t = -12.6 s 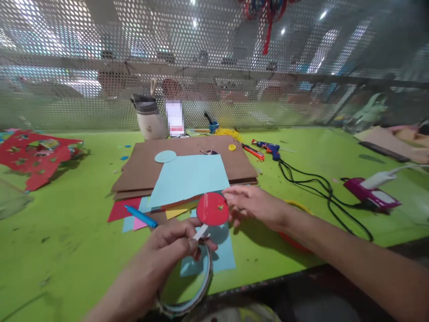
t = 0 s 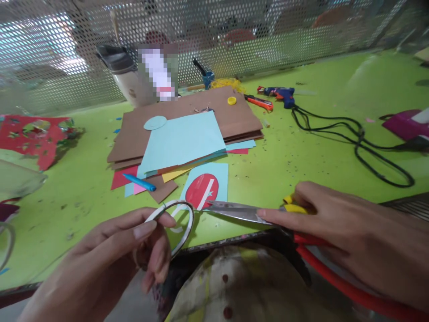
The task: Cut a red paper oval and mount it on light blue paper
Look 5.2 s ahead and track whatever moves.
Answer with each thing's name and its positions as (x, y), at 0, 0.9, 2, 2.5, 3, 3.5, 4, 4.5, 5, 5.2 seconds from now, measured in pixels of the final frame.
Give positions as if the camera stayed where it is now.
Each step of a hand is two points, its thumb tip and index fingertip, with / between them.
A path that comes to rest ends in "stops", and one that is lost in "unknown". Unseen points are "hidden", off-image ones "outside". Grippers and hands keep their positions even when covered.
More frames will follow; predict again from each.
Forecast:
scissors with red and yellow handles: (275, 220) (263, 217) hidden (263, 218) (262, 219) (261, 219) (263, 219) (264, 218) (269, 191) (272, 173)
thin roll of white tape: (166, 234) (169, 227) (164, 233) (168, 220) (166, 220) (168, 219) (168, 215) (160, 223) (122, 228) (106, 231)
left hand: (157, 229)/(173, 226) (160, 219)/(174, 225) (155, 221)/(168, 227) (162, 208)/(174, 209) (159, 210)/(173, 208) (161, 201)/(175, 206) (159, 200)/(174, 204) (152, 210)/(168, 209) unknown
right hand: (305, 226)/(265, 214) (283, 221)/(246, 214) unknown

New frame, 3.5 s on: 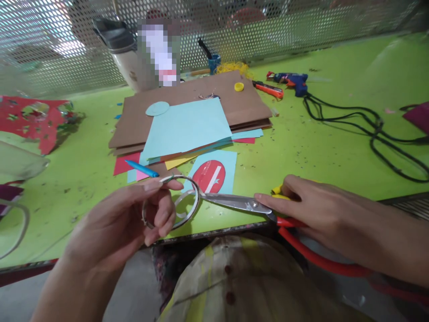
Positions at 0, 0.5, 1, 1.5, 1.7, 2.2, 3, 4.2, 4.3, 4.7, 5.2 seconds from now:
scissors with red and yellow handles: (267, 209) (268, 210) (270, 208) (276, 181) (280, 164) (273, 154) (273, 151) (274, 151) (275, 151) (275, 152) (281, 148)
thin roll of white tape: (172, 204) (171, 201) (165, 207) (140, 206) (130, 206) (125, 191) (100, 167) stops
red paper oval: (209, 178) (209, 178) (209, 178) (209, 178) (209, 178) (209, 178) (208, 181) (203, 183) (203, 183) (206, 200) (211, 175)
small light blue paper square: (213, 174) (213, 174) (213, 174) (213, 174) (213, 174) (213, 174) (210, 179) (208, 181) (208, 181) (218, 203) (220, 175)
left hand: (165, 186)/(179, 191) (162, 185)/(178, 189) (155, 194)/(172, 194) unknown
right hand: (299, 211)/(259, 204) (294, 211)/(258, 202) (294, 212)/(260, 203) (296, 197)/(269, 179) (292, 175)/(273, 160) (282, 152)/(270, 141) (222, 181)/(216, 179) (286, 164)/(274, 159) (300, 165)/(284, 157) (307, 161)/(280, 150) (213, 158)/(215, 145)

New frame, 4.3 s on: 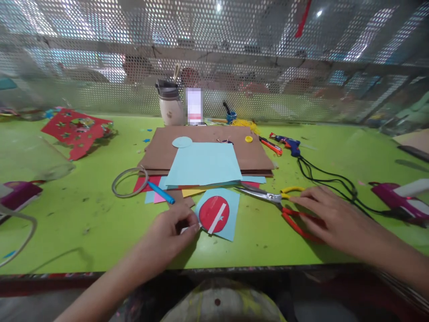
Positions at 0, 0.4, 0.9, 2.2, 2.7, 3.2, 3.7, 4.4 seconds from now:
red paper oval: (214, 215) (215, 232) (224, 208) (227, 231) (224, 216) (220, 189) (223, 202) (224, 217)
small light blue paper square: (217, 214) (224, 238) (231, 210) (229, 219) (225, 208) (216, 184) (224, 197) (225, 211)
left hand: (199, 223)/(192, 235) (200, 219)/(192, 228) (203, 207)/(198, 216) (225, 201)/(230, 204) (220, 202)/(231, 199) (215, 182)/(217, 185) (222, 191)/(229, 182) (225, 198)/(229, 202)
right hand: (300, 215)/(286, 205) (306, 213)/(283, 198) (235, 197)/(234, 185) (230, 206)/(228, 201) (234, 177)/(231, 180) (234, 185)/(228, 187) (239, 174)/(232, 176) (228, 186)/(231, 192)

